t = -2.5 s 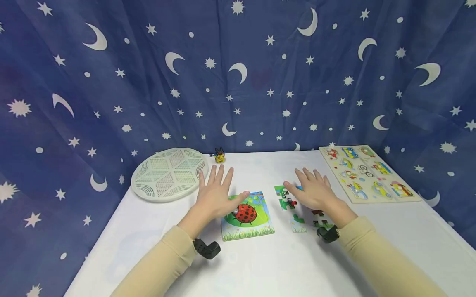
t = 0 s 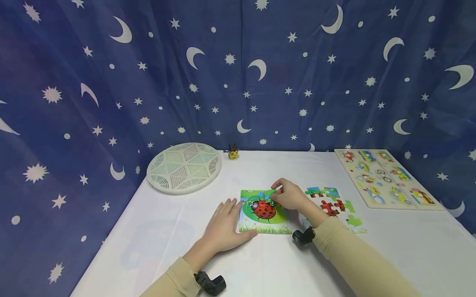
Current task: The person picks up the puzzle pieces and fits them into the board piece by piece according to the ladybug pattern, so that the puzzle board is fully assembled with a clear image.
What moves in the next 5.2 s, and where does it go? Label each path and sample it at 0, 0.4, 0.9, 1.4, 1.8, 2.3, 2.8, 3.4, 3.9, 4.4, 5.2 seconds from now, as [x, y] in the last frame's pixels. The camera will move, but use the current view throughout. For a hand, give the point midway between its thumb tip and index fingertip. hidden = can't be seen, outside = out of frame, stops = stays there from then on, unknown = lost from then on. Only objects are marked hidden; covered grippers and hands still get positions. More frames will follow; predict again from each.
green corner puzzle piece: [272, 196] [259, 196] [251, 196] [248, 196] stops
blue and green edge puzzle piece: [314, 191] [314, 191] [314, 191] [314, 191] [314, 191] [314, 191] [313, 191] [314, 191] [311, 190] [300, 188] [280, 193]
right hand: [271, 192] [262, 194] [256, 196] [254, 196] [256, 194] [295, 187] [307, 192] [311, 194] [309, 192] [299, 187] [281, 191]

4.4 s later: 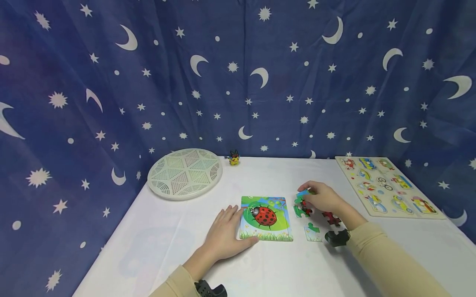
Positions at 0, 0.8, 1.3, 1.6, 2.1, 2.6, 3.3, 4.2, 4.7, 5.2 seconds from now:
blue and green edge puzzle piece: [302, 196] [282, 200] [270, 201] [269, 200] [264, 201] stops
right hand: [300, 194] [282, 198] [272, 200] [270, 200] [265, 201] [264, 202] [280, 198] [334, 199] stops

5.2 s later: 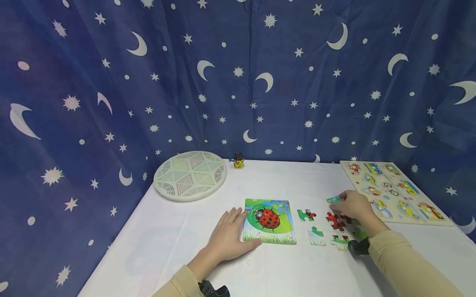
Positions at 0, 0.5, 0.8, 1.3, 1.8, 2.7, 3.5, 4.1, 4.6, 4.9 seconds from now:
blue and green corner puzzle piece: [335, 200] [330, 197] [322, 197] [310, 198] [301, 202] [287, 205] [281, 206] stops
right hand: [336, 203] [331, 200] [325, 198] [312, 198] [300, 201] [289, 205] [282, 206] stops

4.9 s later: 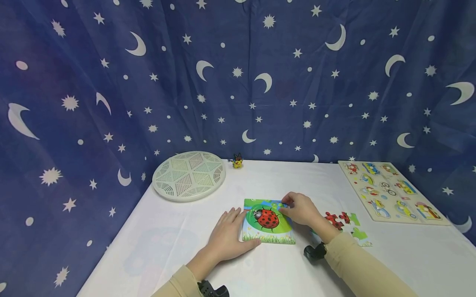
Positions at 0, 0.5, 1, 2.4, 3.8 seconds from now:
ladybug head puzzle piece: hidden hidden [306, 214] [301, 211] [280, 211]
right hand: [281, 206] [291, 203] [301, 210] [303, 212] [283, 211]

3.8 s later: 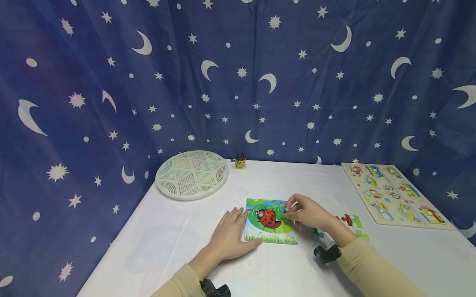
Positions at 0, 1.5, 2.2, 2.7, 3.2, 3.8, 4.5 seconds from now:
ladybug head puzzle piece: [282, 212] [258, 216] stops
right hand: [285, 211] [262, 217] [260, 217] [258, 218] [275, 215] [304, 213] [327, 223]

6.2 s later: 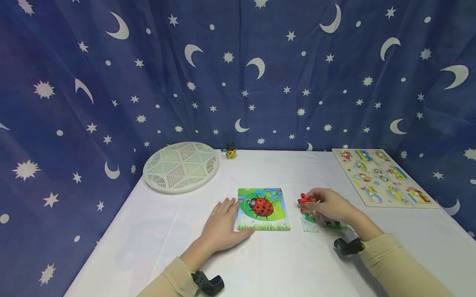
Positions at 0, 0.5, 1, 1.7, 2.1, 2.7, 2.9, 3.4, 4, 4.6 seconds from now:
red spotted puzzle piece: [306, 202] [294, 203] [284, 203] [276, 203] [271, 202] [264, 203] [263, 204] stops
right hand: [303, 204] [291, 203] [282, 202] [276, 202] [273, 202] [269, 204] [267, 205] [264, 205] [263, 206] [268, 204]

